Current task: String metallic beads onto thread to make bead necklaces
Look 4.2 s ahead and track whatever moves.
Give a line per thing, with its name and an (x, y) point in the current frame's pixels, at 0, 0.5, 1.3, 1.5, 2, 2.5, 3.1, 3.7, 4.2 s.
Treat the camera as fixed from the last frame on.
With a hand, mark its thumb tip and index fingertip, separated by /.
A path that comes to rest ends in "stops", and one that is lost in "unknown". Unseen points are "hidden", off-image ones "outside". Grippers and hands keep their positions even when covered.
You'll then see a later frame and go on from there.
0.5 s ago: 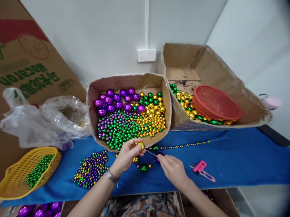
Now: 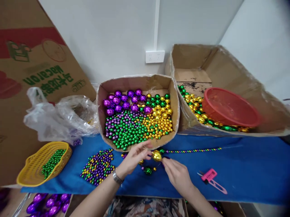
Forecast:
long beading needle: (152, 153) (152, 152) (150, 148) (152, 145) (164, 147) (166, 140) (153, 145) stops
large gold bead: (157, 156) (158, 157) (157, 154) (161, 153) (170, 153) (170, 150) (160, 153) stops
small purple bead: hidden hidden (144, 141) (155, 148) (166, 148) (168, 143) (155, 147) stops
large green bead: hidden hidden hidden hidden hidden (159, 109) (144, 132) (146, 138) (146, 140)
left hand: (146, 149)/(149, 142) (118, 127)/(119, 127) (143, 142)/(144, 138) (148, 132)/(151, 128) (165, 104)/(165, 102) (158, 108)/(159, 105) (140, 128)/(146, 132) (143, 134)/(147, 134) (143, 137)/(148, 139)
right hand: (166, 164)/(160, 161) (165, 163)/(160, 162) (165, 161)/(161, 161) (167, 159)/(162, 159) (175, 158)/(172, 163) (175, 157)/(170, 157) (167, 161)/(162, 160) (166, 160)/(161, 159) (167, 161)/(163, 157)

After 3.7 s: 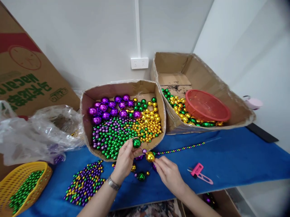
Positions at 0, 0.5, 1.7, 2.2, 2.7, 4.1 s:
long beading needle: (143, 149) (142, 150) (151, 145) (146, 146) (148, 147) (177, 144)
large gold bead: (150, 157) (150, 158) (162, 163) (158, 163) (160, 163) hidden
small purple bead: (145, 151) (144, 152) (158, 157) (153, 157) (155, 157) hidden
large green bead: (136, 143) (137, 145) (154, 151) (149, 152) (151, 151) hidden
left hand: (132, 140)/(137, 140) (133, 143)/(138, 144) (150, 134)/(152, 132) (142, 140)/(141, 139) (146, 143)/(144, 139) (171, 176)/(172, 158)
right hand: (157, 163)/(153, 163) (159, 164)/(155, 160) (167, 168)/(167, 159) (165, 168)/(163, 161) (167, 167)/(165, 160) (173, 158)/(169, 158)

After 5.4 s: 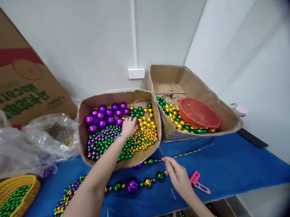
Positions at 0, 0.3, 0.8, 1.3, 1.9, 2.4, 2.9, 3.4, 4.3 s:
bead necklace strand: (118, 187) (118, 187) (118, 187) (118, 187) (118, 187) (118, 187) (118, 187) (118, 187) (125, 184)
long beading needle: (162, 153) (149, 156) (148, 160) (150, 165) (154, 151) (153, 153) (149, 155) (149, 157) (171, 161)
large purple bead: (135, 122) (135, 137) (133, 146) (141, 157) (160, 160) (160, 162) (157, 164) (158, 165) (172, 167)
small green bead: hidden hidden hidden hidden hidden (144, 144) (143, 148) (144, 153) hidden
left hand: (141, 124)/(138, 118) (131, 132)/(135, 132) (128, 141)/(132, 141) (141, 158)/(139, 149) (153, 144)/(152, 141) (143, 143)/(145, 140) (142, 148)/(141, 144) (145, 152)/(143, 147) (169, 160)/(171, 158)
right hand: (168, 163)/(163, 161) (160, 170)/(155, 168) (159, 174)/(154, 172) (158, 174)/(153, 173) (168, 170)/(165, 173) (169, 171)/(164, 173) (166, 173)/(162, 175) (168, 173)/(163, 171) (175, 169)/(170, 162)

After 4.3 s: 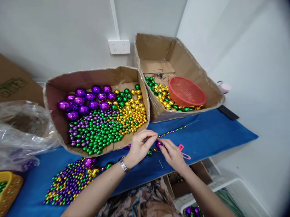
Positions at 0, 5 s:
long beading needle: (158, 139) (143, 165)
large purple bead: (159, 144) (162, 152)

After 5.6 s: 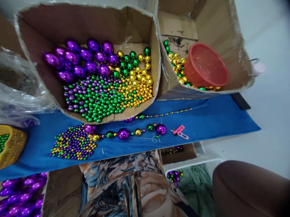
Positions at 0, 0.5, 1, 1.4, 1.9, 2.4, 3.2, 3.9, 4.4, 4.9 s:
bead necklace strand: (110, 135) (110, 135) (110, 135) (110, 135) (111, 134) (106, 134) (103, 136) (103, 131) (105, 131) (91, 126)
long beading needle: (142, 138) (142, 138) (142, 138) (149, 140) (196, 109) (245, 98) (255, 80) (203, 85) (175, 112) (170, 113)
large gold bead: (138, 133) (138, 133) (138, 133) (138, 133) (138, 133) (131, 127) (129, 136) (117, 135) (116, 139) (116, 139)
small purple bead: (144, 130) (144, 130) (144, 130) (144, 130) (144, 130) (137, 128) hidden hidden (118, 145) (118, 145)
large purple bead: (161, 130) (161, 130) (161, 130) (161, 130) hidden hidden (153, 133) (139, 136) stops
small green bead: (157, 137) (157, 137) (156, 135) (157, 135) (159, 133) (160, 132) (158, 128) (146, 130) (147, 132) (147, 132)

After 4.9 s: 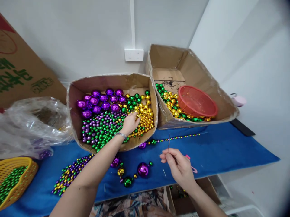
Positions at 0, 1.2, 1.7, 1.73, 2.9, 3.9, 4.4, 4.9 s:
long beading needle: (169, 143) (143, 146) (141, 147) (141, 147) (143, 150) (151, 143) (144, 143) (136, 141)
large gold bead: hidden (131, 129) (128, 129) (127, 129) (133, 142) (155, 148) (148, 148) (142, 148)
left hand: (139, 117)/(139, 114) (133, 129)/(130, 125) (129, 129)/(127, 125) (128, 129)/(126, 124) (135, 143)/(134, 137) (125, 124)/(127, 125) (112, 121)/(113, 121) (124, 130)/(126, 128)
right hand: (166, 155)/(163, 153) (151, 157)/(148, 158) (152, 158)/(149, 158) (153, 158)/(149, 158) (150, 157)/(146, 155) (160, 154)/(157, 153) (153, 154)/(150, 153) (148, 154)/(145, 153)

